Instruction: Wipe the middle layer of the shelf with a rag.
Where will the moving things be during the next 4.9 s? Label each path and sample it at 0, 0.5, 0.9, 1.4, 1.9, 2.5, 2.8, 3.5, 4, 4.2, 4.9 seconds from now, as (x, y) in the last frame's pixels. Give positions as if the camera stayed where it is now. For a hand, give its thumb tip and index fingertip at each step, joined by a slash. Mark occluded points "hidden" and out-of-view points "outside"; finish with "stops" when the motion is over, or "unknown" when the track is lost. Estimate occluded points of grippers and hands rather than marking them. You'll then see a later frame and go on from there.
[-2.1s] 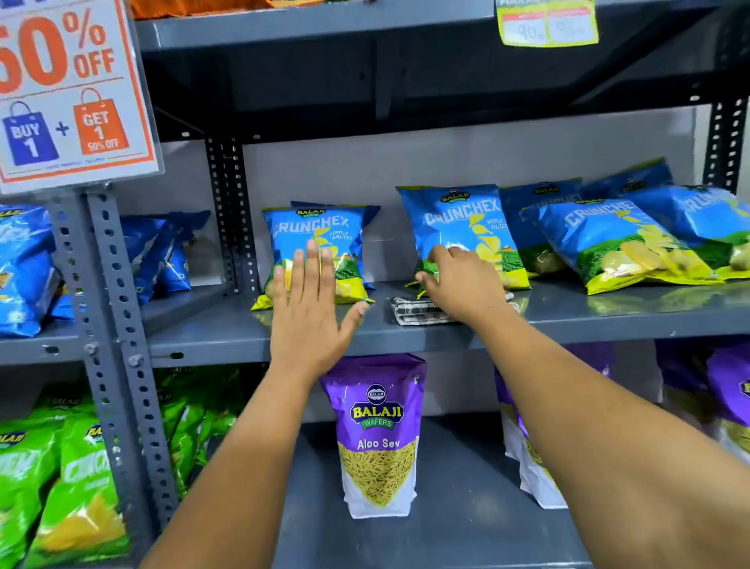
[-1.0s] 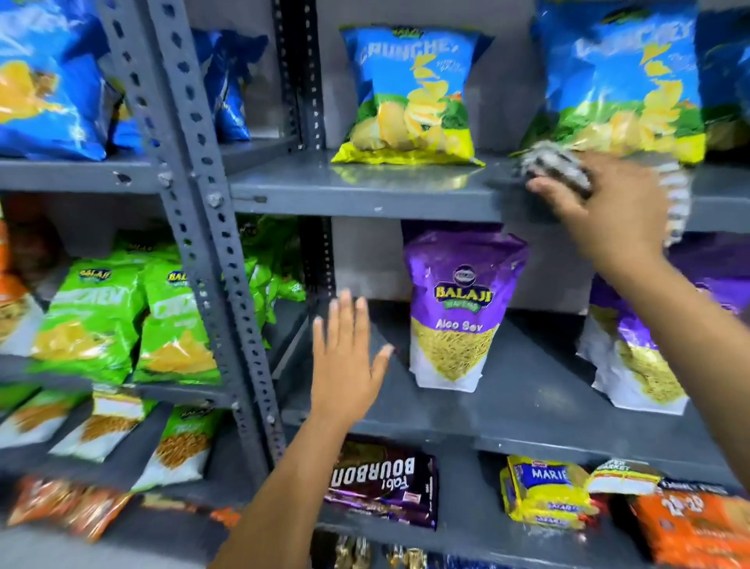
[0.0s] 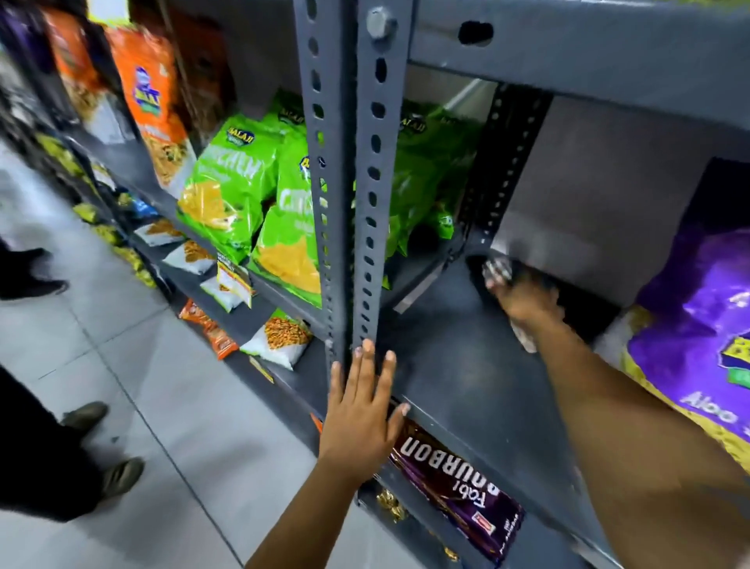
black-and-white checked rag: (506, 287) (449, 343) (436, 327) (424, 357) (478, 352) (468, 404) (485, 453) (513, 326) (530, 361) (519, 382) (642, 559)
left hand: (404, 397)/(386, 347) (379, 363)/(359, 319) (361, 368)/(359, 320) (358, 381)/(361, 321) (378, 372)/(367, 323) (416, 413)/(416, 359) (442, 359)/(433, 334) (435, 366)/(436, 334) (435, 367)/(436, 333) (438, 367)/(436, 334) (443, 377)/(434, 340)
right hand: (488, 275)/(510, 273) (448, 354)/(444, 326) (429, 339)/(427, 315) (405, 368)/(396, 346) (468, 361)/(470, 334) (452, 412)/(442, 382) (484, 465)/(464, 428) (534, 348)/(541, 319) (487, 327)/(522, 311) (478, 348)/(508, 329) outside/(613, 550)

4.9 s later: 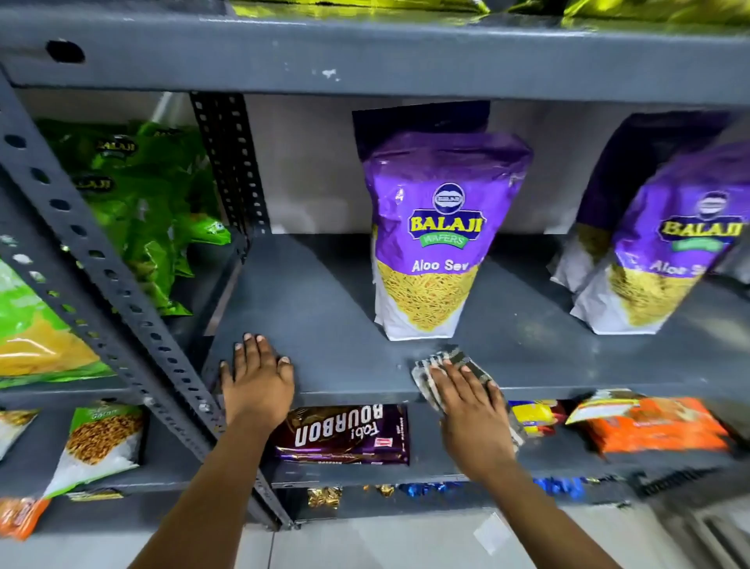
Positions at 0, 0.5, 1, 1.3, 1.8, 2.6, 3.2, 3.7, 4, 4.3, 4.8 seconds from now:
black-and-white checked rag: (451, 378) (480, 380) (525, 275) (488, 271) (494, 298) (527, 348) (517, 335) (504, 341) (500, 314) (507, 331) (524, 295)
left hand: (278, 356)/(256, 333) (378, 340)/(349, 316) (384, 337)/(352, 317) (394, 335)/(351, 316) (397, 336)/(353, 319) (385, 340)/(354, 319) (385, 338)/(353, 319) (386, 339)/(354, 319) (399, 337)/(354, 320) stops
right hand: (444, 463)/(437, 385) (472, 440)/(444, 385) (511, 271)/(502, 261) (474, 259)/(472, 232) (485, 309)/(468, 295) (516, 364)/(496, 342) (499, 340)/(482, 328) (480, 349)/(464, 334) (478, 324)/(463, 314) (509, 333)/(489, 327) (507, 301)/(505, 279)

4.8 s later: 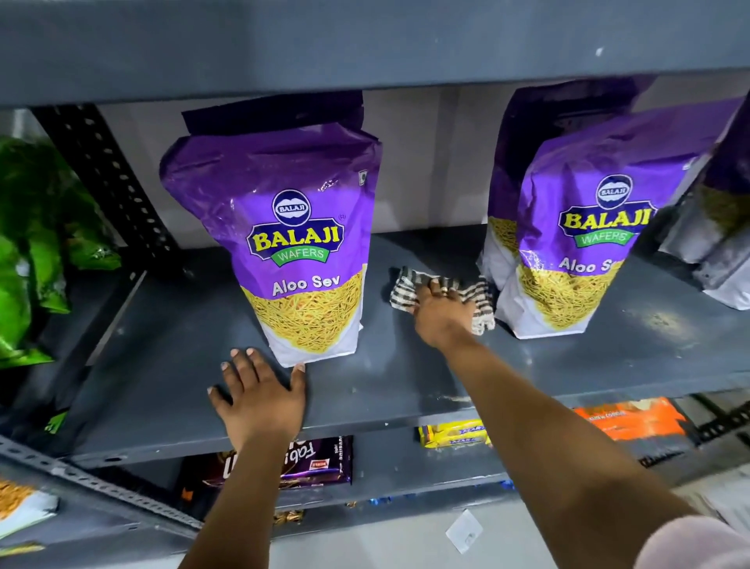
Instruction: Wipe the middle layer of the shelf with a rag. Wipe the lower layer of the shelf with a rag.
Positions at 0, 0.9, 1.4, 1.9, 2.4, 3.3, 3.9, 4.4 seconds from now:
black-and-white checked rag: (443, 299) (394, 374) (446, 387) (499, 386) (553, 386) (654, 361) (615, 253) (670, 322)
purple Balaji Aloo Sev bag: (586, 229) (586, 229) (586, 229) (587, 251) (574, 231) (583, 224) stops
left hand: (295, 363)/(245, 346) (282, 375)/(251, 355) (379, 383)/(348, 351) (604, 287)/(555, 245) (563, 276)/(550, 253) (505, 343)/(467, 319) (526, 342)/(466, 321) (504, 342)/(470, 318)
right hand: (422, 308)/(423, 283) (391, 404)/(383, 358) (407, 412)/(406, 410) unknown

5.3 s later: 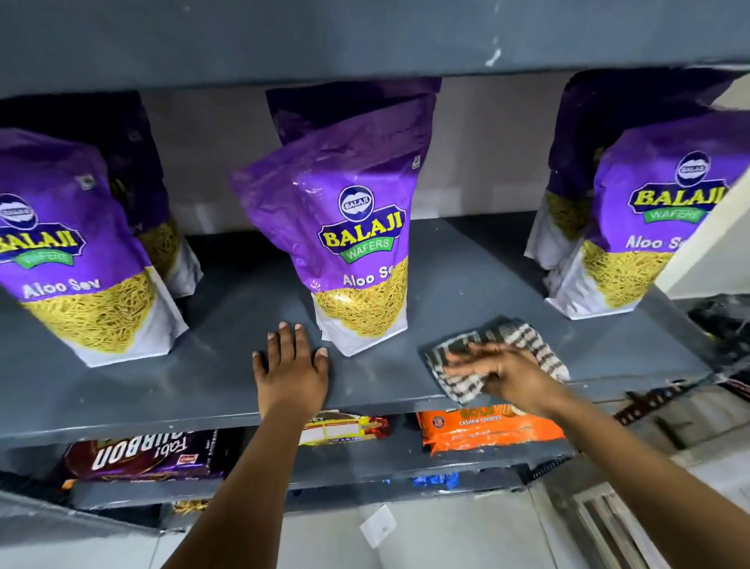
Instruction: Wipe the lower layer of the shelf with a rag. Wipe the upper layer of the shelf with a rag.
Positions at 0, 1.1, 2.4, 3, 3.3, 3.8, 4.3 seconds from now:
black-and-white checked rag: (492, 359) (550, 355) (670, 374) (369, 399) (239, 408) (84, 425) outside
left hand: (317, 347)/(295, 321) (318, 349)/(297, 324) (320, 348)/(296, 323) (210, 406)/(218, 390) (4, 434)/(16, 410) outside outside
right hand: (476, 386)/(440, 359) (508, 350)/(503, 319) (653, 372)/(660, 355) (329, 404)/(344, 373) (203, 424)/(216, 391) (71, 449)/(36, 409) outside

